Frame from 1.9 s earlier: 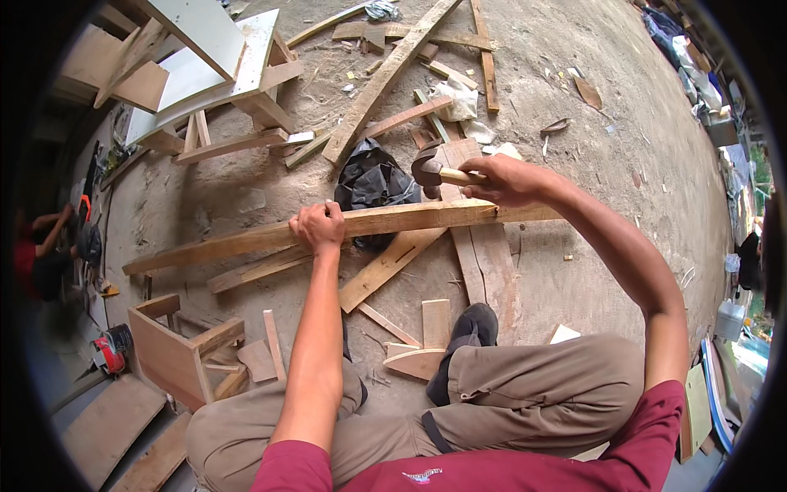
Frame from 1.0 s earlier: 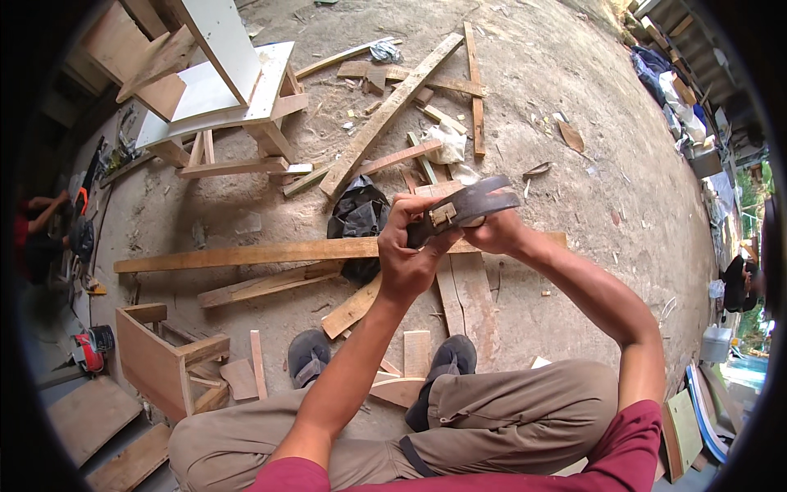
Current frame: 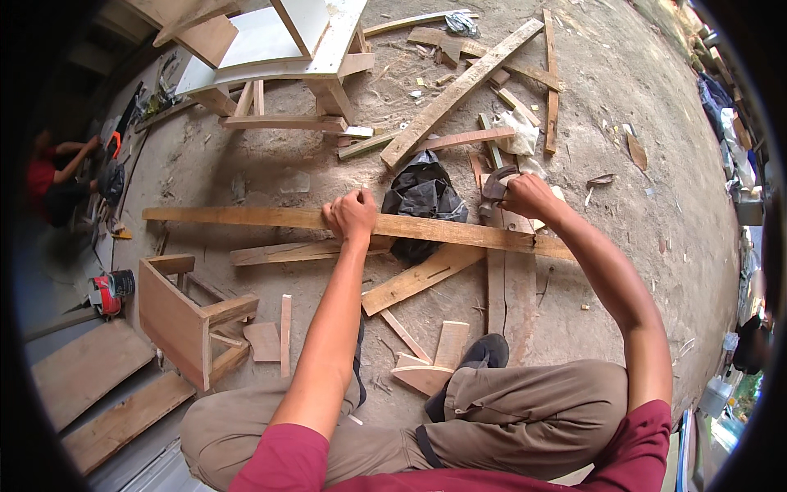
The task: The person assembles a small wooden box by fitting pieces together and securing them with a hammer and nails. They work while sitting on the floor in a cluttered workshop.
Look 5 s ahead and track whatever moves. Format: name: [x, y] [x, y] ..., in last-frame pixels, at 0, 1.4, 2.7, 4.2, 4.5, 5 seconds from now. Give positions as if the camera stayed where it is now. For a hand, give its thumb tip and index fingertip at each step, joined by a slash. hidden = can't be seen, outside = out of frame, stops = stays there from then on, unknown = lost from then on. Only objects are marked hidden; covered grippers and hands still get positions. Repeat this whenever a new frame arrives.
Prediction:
long wooden beam: [369, 224] [374, 228] [396, 223] stops
reddish plywood strip: [466, 138] [466, 138] [488, 166] [424, 224] stops
greenish wood strip: [366, 145] [407, 116] [539, 194] [526, 218] stops
short pale plywood piece: [516, 106] [516, 106] [516, 106] [518, 106] [514, 109] [504, 117]
left hand: [365, 188]/[362, 197] [358, 193]/[355, 205] [474, 134]/[476, 128] [432, 202]/[423, 210] stops
right hand: [503, 203]/[514, 194] [430, 121]/[428, 112] [542, 219]/[542, 216] [533, 128]/[534, 114] [521, 127]/[523, 115] [498, 133]/[509, 130]

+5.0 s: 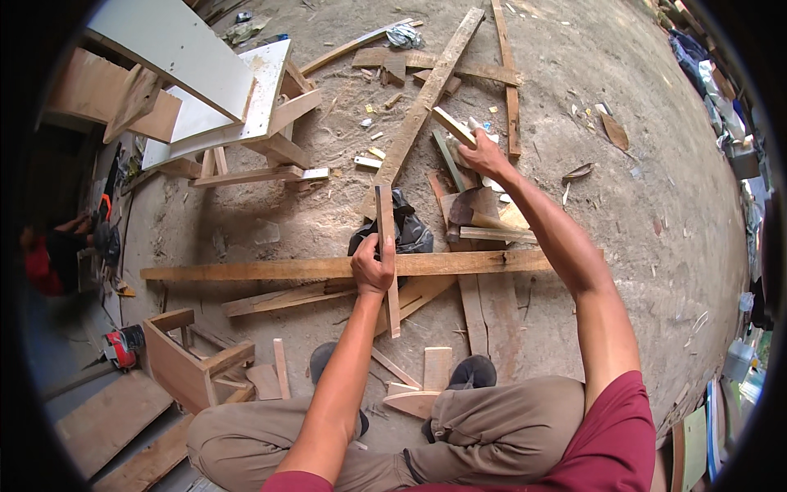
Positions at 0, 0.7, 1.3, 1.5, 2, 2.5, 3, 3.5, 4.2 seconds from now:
reddish plywood strip: [389, 258] [390, 257] [387, 256] [394, 256] [433, 232] [412, 226] stops
short pale plywood piece: [459, 130] [440, 150] [469, 143] [512, 171] [522, 225] outside [242, 480] outside outside
small wooden box: hidden hidden hidden hidden [395, 480] [395, 480] [395, 480] [356, 490] outside
left hand: [389, 239]/[385, 245] [389, 236]/[384, 242] [388, 235]/[385, 242] [403, 229]/[396, 235] [452, 224]/[442, 216] [406, 401]/[413, 389] [271, 445]/[280, 439] outside/[346, 487] outside
right hand: [458, 147]/[471, 141] [453, 167]/[461, 164] [475, 157]/[489, 151] [503, 185]/[516, 188] [503, 243]/[507, 241] outside/[414, 464] outside [360, 485]/outside outside

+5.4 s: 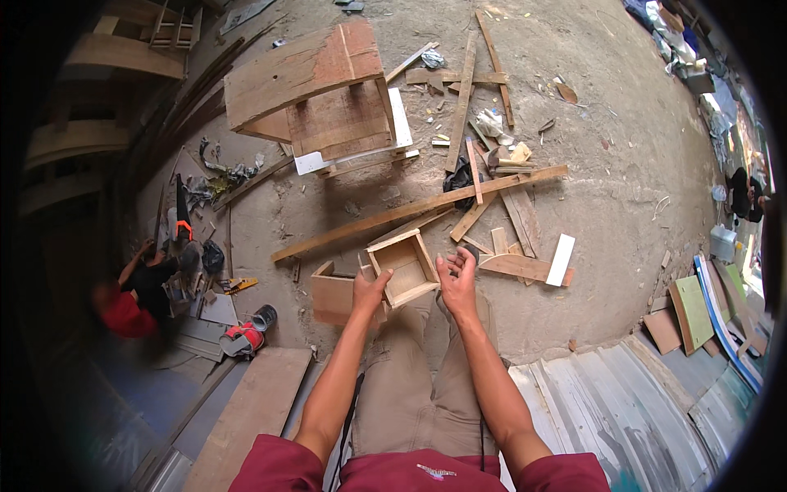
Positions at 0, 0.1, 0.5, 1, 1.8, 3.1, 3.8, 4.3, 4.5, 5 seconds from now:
short pale plywood piece: [370, 280] [358, 291] [347, 302] [397, 276] [391, 270] [287, 194] [299, 190] [312, 195] [313, 202] [285, 197]
small wooden box: [403, 267] [384, 262] [364, 264] [415, 238] [408, 234] [310, 161] [322, 161] [332, 163] [336, 171] [302, 158]
wooden shelf unit: [317, 96] [317, 96] [329, 88] [453, 33] [426, 70] [401, 109] stops
left hand: [390, 270]/[378, 263] [370, 269]/[360, 263] [350, 273]/[342, 266] [400, 243]/[387, 238] [398, 238]/[380, 238] [296, 159]/[302, 169] [308, 158]/[309, 160] [314, 160]/[318, 159] [316, 168]/[322, 164] [283, 164]/[291, 155]
right hand: [436, 258]/[458, 246] [418, 228]/[445, 210] [374, 72]/[386, 62] [498, 25]/[504, 27] [431, 103]/[465, 92] [379, 158]/[390, 174] [356, 189]/[351, 196] [337, 186]/[339, 182] [334, 180]/[336, 177] [340, 145]/[340, 151]

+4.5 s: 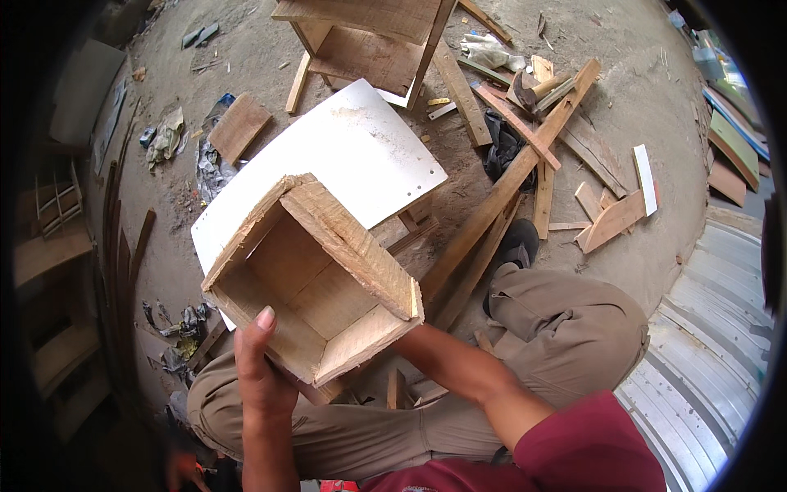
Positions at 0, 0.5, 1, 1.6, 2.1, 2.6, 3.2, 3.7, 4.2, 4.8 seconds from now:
short pale plywood piece: [314, 387] [251, 403] [257, 382] [282, 355] [370, 292] [284, 292] [350, 232] [390, 221] [376, 213] [396, 181]
small wooden box: [312, 280] [220, 326] [229, 320] [280, 281] [429, 229] [337, 245] [428, 175] [396, 186] [378, 202] [372, 188]
small white-topped table: [332, 166] [286, 168] [244, 227] stops
left hand: [259, 315]/[272, 281] [187, 357]/[197, 313] [199, 348]/[206, 302] [245, 308]/[244, 262] [408, 251]/[355, 220] [312, 258]/[258, 235] [330, 196]/[327, 183] [383, 183]/[370, 162] [358, 182]/[324, 173] [333, 189]/[341, 162]
right hand: [323, 284]/[322, 272] [288, 214]/[297, 222] [381, 234]/[389, 238] [434, 193]/[436, 207] [511, 208]/[505, 214] [430, 176]/[380, 158] [451, 176]/[461, 162] [412, 190]/[427, 168] [402, 193]/[415, 168] [435, 180]/[472, 137]

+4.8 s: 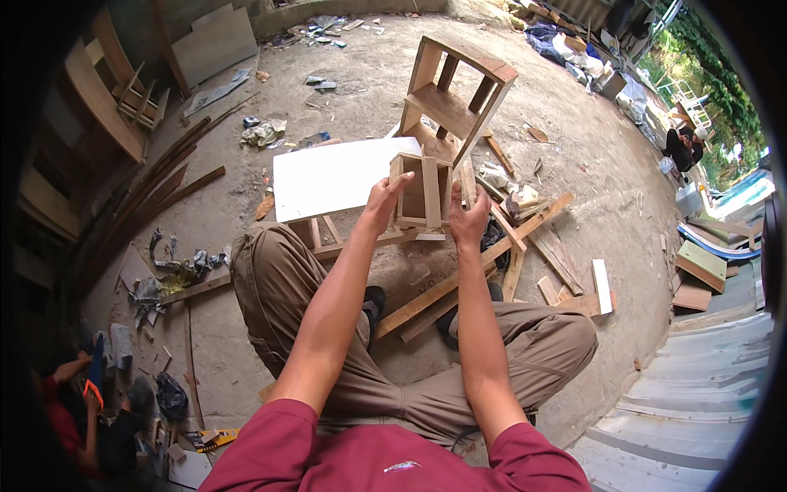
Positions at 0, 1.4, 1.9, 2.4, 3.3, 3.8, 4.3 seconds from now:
short pale plywood piece: [432, 192] [477, 175] [473, 197] [454, 216] [448, 194] [448, 167] [418, 170]
small wooden box: [419, 191] [416, 181] [395, 169] stops
left hand: [409, 172]/[404, 181] [419, 193]/[399, 166] [399, 192]/[376, 163] [401, 172]/[375, 142] [452, 203]/[438, 201] [387, 152]/[383, 150] [398, 176]/[382, 168]
right hand: [453, 185]/[471, 187] [471, 175]/[469, 174] [475, 178]/[484, 171] [456, 179]/[454, 179] [473, 179]/[468, 181] [468, 177]/[463, 184] [421, 179]/[424, 182]

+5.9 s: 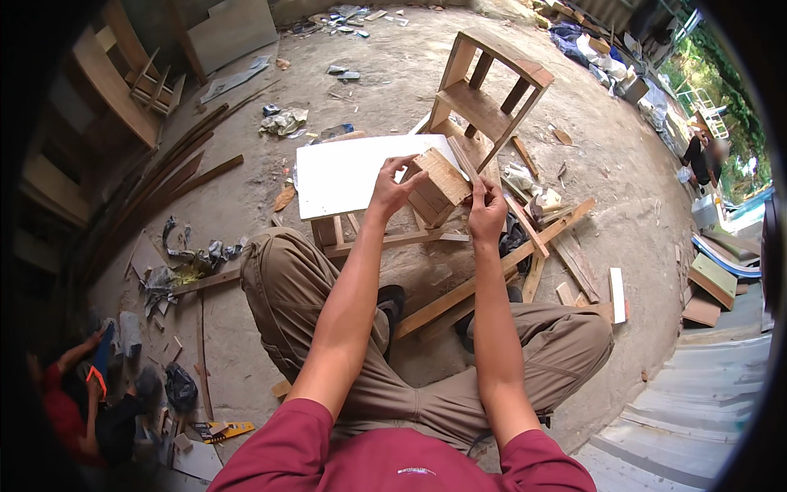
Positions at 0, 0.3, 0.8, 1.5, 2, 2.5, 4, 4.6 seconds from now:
short pale plywood piece: [465, 165] [471, 160] [454, 155] [456, 163] [469, 155] [445, 161] [466, 162] [438, 158]
small wooden box: [434, 187] [439, 192] [407, 151] [416, 143] [432, 119] [412, 136] [426, 164] [403, 131]
left hand: [428, 178]/[417, 158] [434, 190]/[414, 158] [397, 152]/[370, 144] [402, 168]/[384, 124] [414, 148]/[397, 112] [413, 155]/[396, 135] [423, 157]/[412, 156] [423, 149]/[399, 138]
right hand: [477, 182]/[478, 178] [488, 181]/[486, 178] [469, 176]/[468, 172] [448, 191]/[460, 160] [460, 181]/[473, 151] [445, 187]/[453, 153] [461, 165]/[454, 169] [438, 167]/[446, 146]

